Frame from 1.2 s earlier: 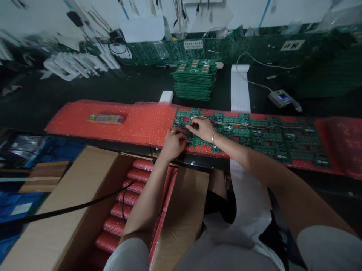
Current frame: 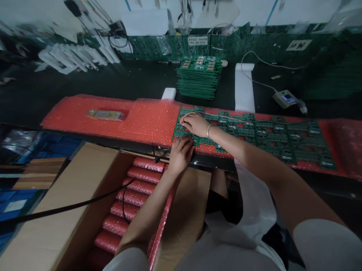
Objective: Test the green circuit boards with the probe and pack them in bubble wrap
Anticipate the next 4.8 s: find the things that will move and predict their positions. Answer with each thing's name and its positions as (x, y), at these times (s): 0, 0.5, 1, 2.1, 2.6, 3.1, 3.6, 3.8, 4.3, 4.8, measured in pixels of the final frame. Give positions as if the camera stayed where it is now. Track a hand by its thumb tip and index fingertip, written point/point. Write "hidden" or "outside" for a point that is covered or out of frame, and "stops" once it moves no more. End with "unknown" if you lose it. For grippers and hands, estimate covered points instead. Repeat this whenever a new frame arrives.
test probe with white cable: (183, 119) (182, 118) (182, 116) (213, 108) (213, 108) (213, 109) (213, 109) (213, 108) (205, 89) (205, 89)
red bubble wrap bundle of boards: (346, 148) (346, 148) (346, 148) (346, 148) (346, 148) (346, 148) (346, 148) (346, 148) (346, 148) outside
left hand: (194, 147)/(196, 142) (213, 156)/(217, 153) (256, 181)/(258, 175) (208, 138)/(209, 141) (180, 119)/(181, 120) (178, 119)/(178, 119) (189, 125)/(183, 120) (190, 125)/(182, 120) (233, 134)/(228, 121) outside/(351, 145)
right hand: (182, 123)/(180, 126) (181, 124)/(183, 124) (182, 123)/(183, 123) (208, 112)/(209, 114) (208, 114)/(209, 115) (208, 114)/(209, 115) (208, 114)/(209, 116) (209, 111)/(209, 113) (289, 109)/(288, 104) outside

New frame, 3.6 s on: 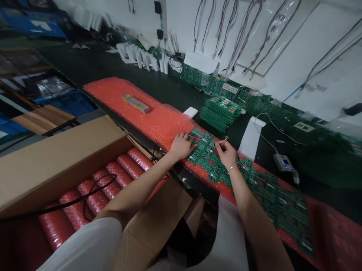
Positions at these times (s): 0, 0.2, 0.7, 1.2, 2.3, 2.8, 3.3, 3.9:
test probe with white cable: (221, 142) (221, 141) (218, 122) stops
red bubble wrap bundle of boards: (333, 235) (333, 235) (333, 235) (347, 243) (326, 221) (297, 204) (293, 205) (295, 202)
green circuit board: (267, 196) (267, 196) (267, 196) (267, 196) (267, 196) (269, 185) (274, 189) (267, 189)
green circuit board: (293, 218) (293, 218) (293, 218) (293, 218) (301, 214) hidden hidden hidden
left hand: (196, 144)/(194, 138) (197, 144)/(193, 137) (230, 170)/(230, 157) outside/(337, 238) (295, 200)/(293, 187) (274, 202)/(279, 188) (284, 203)/(284, 191) (269, 178)/(273, 166)
right hand: (216, 144)/(216, 145) (218, 141)/(217, 143) (284, 172)/(285, 168) (358, 254)/outside (319, 223)/(318, 199) (278, 210)/(284, 184) (303, 211)/(323, 199) (303, 207)/(305, 189)

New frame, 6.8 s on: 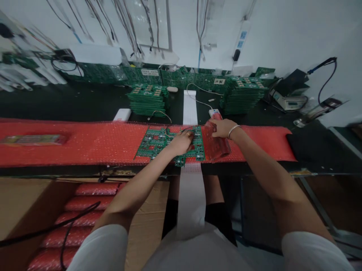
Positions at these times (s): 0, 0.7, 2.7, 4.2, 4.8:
red bubble wrap bundle of boards: (217, 141) (214, 138) (195, 144) (238, 140) (233, 141)
green circuit board: (150, 143) (150, 143) (150, 143) (189, 145) (190, 145)
green circuit board: (171, 143) (171, 143) (171, 143) (210, 148) (212, 147)
right hand: (212, 136)/(208, 123) (208, 136)/(207, 125) (196, 143)/(206, 134) (237, 137)/(241, 117) (229, 136)/(226, 125)

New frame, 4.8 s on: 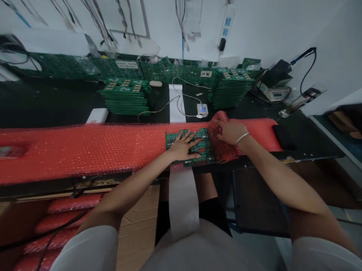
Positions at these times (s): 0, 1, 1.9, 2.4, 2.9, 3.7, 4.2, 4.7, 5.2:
red bubble wrap bundle of boards: (223, 138) (200, 145) (173, 147) (153, 155) (157, 153) (138, 167) hidden hidden hidden
green circuit board: (176, 146) (165, 147) (164, 151) hidden hidden hidden hidden hidden hidden
left hand: (200, 157)/(201, 139) (191, 164)/(188, 148) (163, 160)/(162, 146) (131, 150)/(131, 146) (153, 145)/(148, 145) (137, 197)/(91, 170) unknown
right hand: (218, 133)/(215, 122) (202, 138)/(213, 130) (166, 143)/(170, 133) (146, 143)/(154, 132) unknown

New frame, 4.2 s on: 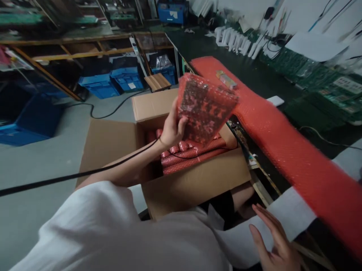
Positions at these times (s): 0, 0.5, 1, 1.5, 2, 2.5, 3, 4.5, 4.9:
red bubble wrap bundle of boards: (206, 109) (228, 174) (281, 252) (291, 267) (235, 233) (192, 129) hidden (199, 113) (199, 113)
black cable: (90, 172) (90, 172) (90, 172) (105, 200) (198, 140) (228, 154) (228, 157) (290, 123) (290, 123)
left hand: (188, 121)/(182, 95) (196, 156)/(212, 136) (279, 242)/(305, 214) (286, 266)/(315, 235) (225, 202)/(241, 181) (196, 118)/(192, 119) unknown

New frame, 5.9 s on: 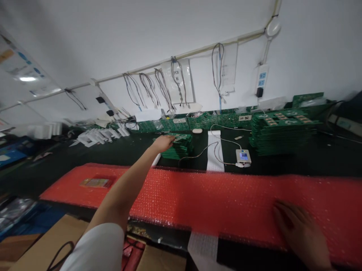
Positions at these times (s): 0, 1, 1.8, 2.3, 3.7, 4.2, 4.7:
green circuit board: hidden (336, 200) (346, 208) (346, 208) (346, 208) (346, 208) (328, 201)
green circuit board: hidden hidden (288, 199) (295, 204) (295, 204) (292, 202) (289, 198)
green circuit board: (179, 139) (250, 204) (244, 198) (218, 194) (193, 190) (194, 187) (194, 186)
left hand: (171, 145)/(175, 142) (234, 177)/(242, 184) (233, 172)/(235, 181) (218, 180)/(213, 177) (192, 190)/(187, 181) stops
right hand: (278, 217)/(272, 209) outside (283, 199)/(286, 195) (266, 202)/(267, 195) (238, 229)/(236, 208) (275, 216)/(275, 198) (314, 219)/(323, 204)

